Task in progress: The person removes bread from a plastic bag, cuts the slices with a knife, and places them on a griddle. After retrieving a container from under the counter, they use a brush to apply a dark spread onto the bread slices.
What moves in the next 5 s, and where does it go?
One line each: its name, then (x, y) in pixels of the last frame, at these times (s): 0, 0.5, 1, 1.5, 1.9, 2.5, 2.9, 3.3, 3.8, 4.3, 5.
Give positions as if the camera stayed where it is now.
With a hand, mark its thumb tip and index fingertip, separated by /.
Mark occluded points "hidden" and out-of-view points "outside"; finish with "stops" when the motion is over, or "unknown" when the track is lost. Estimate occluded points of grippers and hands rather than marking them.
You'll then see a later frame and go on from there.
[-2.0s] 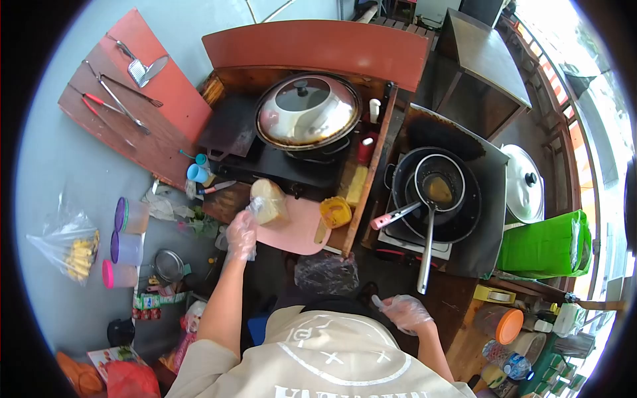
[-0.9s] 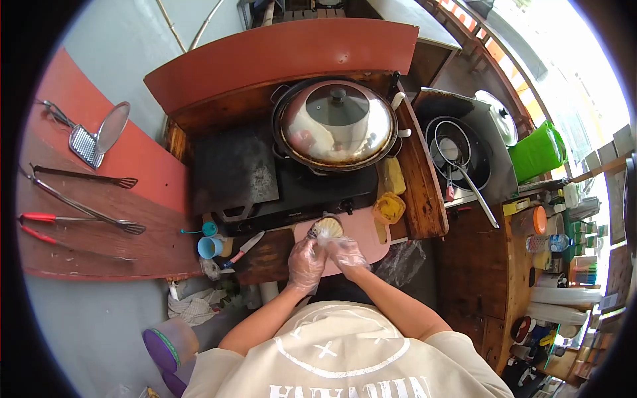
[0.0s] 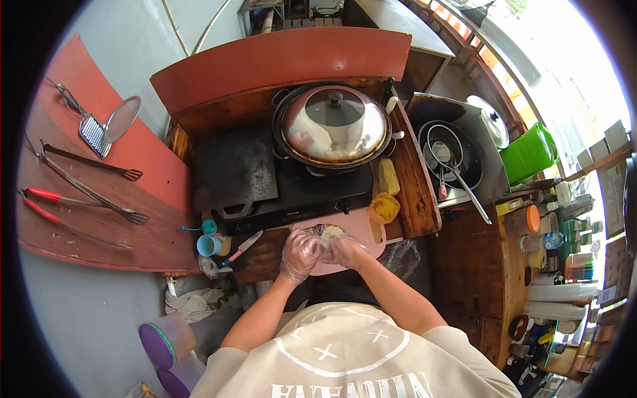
clear plastic bread bag: (326, 239) (329, 234) (329, 233) (326, 243) (338, 231) (337, 242) (336, 239) (339, 241) (353, 250) (349, 254) (340, 238)
left hand: (317, 244)/(317, 241) (319, 244)/(319, 240) (320, 244)/(322, 241) (321, 235)/(321, 231) (331, 226)/(328, 224) (334, 229)/(335, 230) (336, 239)/(332, 237) (330, 229)/(332, 226) (352, 231)/(351, 227) (353, 226)/(350, 221) (324, 219)/(330, 209)
right hand: (331, 249)/(334, 251) (323, 253)/(326, 249) (330, 233)/(332, 237) (336, 240)/(333, 233) (341, 238)/(343, 228) (340, 239)/(344, 239) (336, 244)/(337, 237) (336, 239)/(340, 243) (346, 235)/(346, 222) (350, 249)/(358, 219) (365, 228)/(367, 225)

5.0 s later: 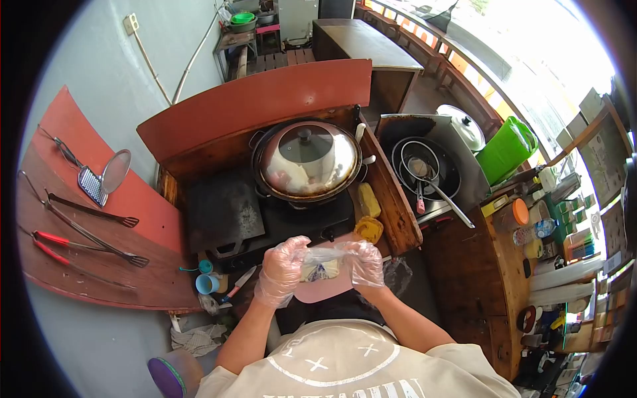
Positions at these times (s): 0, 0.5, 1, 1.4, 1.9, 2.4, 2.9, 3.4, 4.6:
clear plastic bread bag: (320, 265) (328, 264) (316, 264) (312, 250) (297, 271) (303, 263) (304, 280) (312, 286) (290, 292)
left hand: (303, 249)/(307, 240) (301, 238)/(304, 232) (293, 239)/(292, 233) (321, 267)/(323, 257) (320, 268)/(319, 262) (306, 233)/(299, 218) (338, 268)/(309, 230) (336, 279)/(313, 243) (310, 280)/(284, 257)
right hand: (344, 252)/(346, 249) (362, 241)/(364, 244) (339, 258)/(346, 261) (338, 244)/(340, 247) (302, 269)/(307, 268) (266, 354)/(262, 348) (347, 274)/(349, 245) (364, 281)/(358, 247) (341, 256)/(334, 252)

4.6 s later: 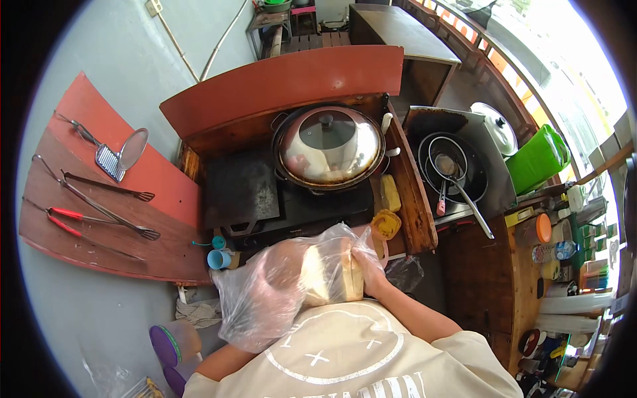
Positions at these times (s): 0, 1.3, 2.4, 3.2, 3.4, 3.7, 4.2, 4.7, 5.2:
clear plastic bread bag: (291, 281) (404, 273) (545, 320) (539, 339) (563, 288) (547, 321) (541, 347) (542, 348) (548, 347)
left hand: (308, 274)/(286, 247) (258, 276)/(243, 269) (586, 328)/(592, 308) (553, 306)/(559, 298) (539, 319)/(538, 319) (544, 322)/(540, 321) (550, 328)/(550, 324) (553, 339)/(551, 338) (560, 340)/(559, 338)
right hand: (350, 249)/(345, 244) (409, 274)/(389, 268) (542, 324)/(541, 322) (552, 331)/(552, 328) (563, 299)/(563, 297) (552, 317)/(552, 317) (548, 340)/(547, 340) (544, 341)/(545, 334) (548, 339)/(553, 338)

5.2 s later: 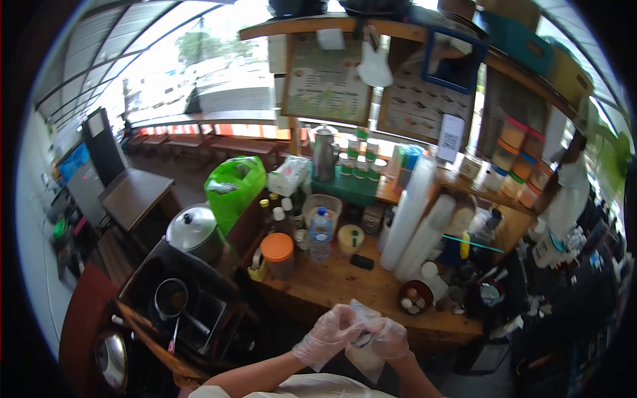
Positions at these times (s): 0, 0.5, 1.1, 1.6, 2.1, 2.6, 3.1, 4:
clear plastic bread bag: (364, 343) (404, 337) (485, 221) hidden hidden hidden hidden hidden
left hand: (363, 328)/(362, 325) (394, 326)/(394, 326) (324, 336)/(322, 335) (295, 346)/(280, 333) (257, 375)/(254, 374) (256, 382)/(255, 383) (262, 379)/(261, 383) (262, 323)/(262, 324)
right hand: (364, 329)/(371, 321) (419, 327)/(422, 317) (483, 224)/(487, 213) (275, 300)/(277, 285) (283, 292)/(275, 299) (379, 236)/(382, 231) (381, 240)/(385, 230) (389, 216)/(395, 213)

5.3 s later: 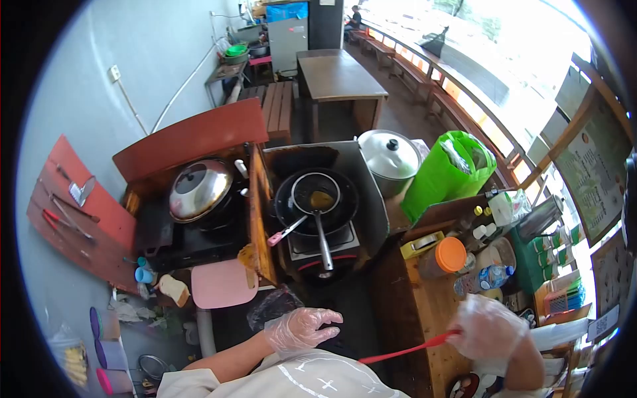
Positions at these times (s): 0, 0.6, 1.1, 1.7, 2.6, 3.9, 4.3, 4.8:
red-handled brush: (410, 349) (282, 327) (254, 318) (232, 280) (161, 281) hidden (231, 273) (177, 282)
white-handled knife: (244, 192) (235, 178) (231, 171) (148, 191) (137, 270) (168, 272) (179, 276) (144, 276)
left hand: (335, 328)/(338, 317) (236, 196)/(235, 192) (259, 189)/(252, 183) (180, 208)/(175, 207) (157, 297)/(159, 293) (178, 294)/(179, 294) (190, 293)/(190, 293) (169, 293)/(169, 297)
right hand: (454, 334)/(458, 329) (306, 298)/(300, 300) (276, 303)/(272, 303) (240, 244)/(218, 256) (152, 281)/(163, 285) (199, 288)/(201, 291) (226, 281)/(234, 279) (172, 285)/(182, 281)

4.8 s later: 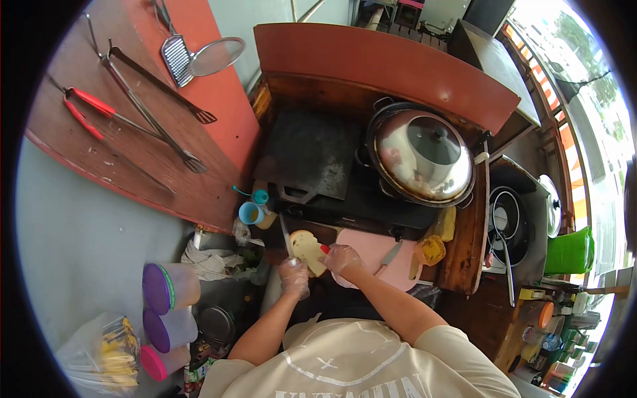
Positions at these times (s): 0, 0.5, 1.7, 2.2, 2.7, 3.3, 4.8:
thick bread slice, split open: (309, 251) (311, 254) (327, 185) (320, 180) (327, 179) (322, 177) (326, 167)
red-handled brush: (326, 250) (329, 255) (336, 199) (341, 202) (342, 208) (339, 206) hidden
white-handled knife: (287, 240) (292, 239) (321, 162) (299, 198) (306, 202) (309, 190) (321, 164)
left hand: (302, 258)/(300, 263) (301, 262)/(296, 264) (314, 193)/(308, 193) (299, 212)/(290, 214) (303, 218)/(296, 215) (300, 219)/(299, 205) (312, 188)/(312, 184)
right hand: (320, 255)/(332, 249) (319, 254)/(329, 259) (321, 202)/(330, 200) (328, 181)/(331, 185) (333, 190)/(337, 191) (333, 190)/(335, 189) (339, 164)/(345, 170)

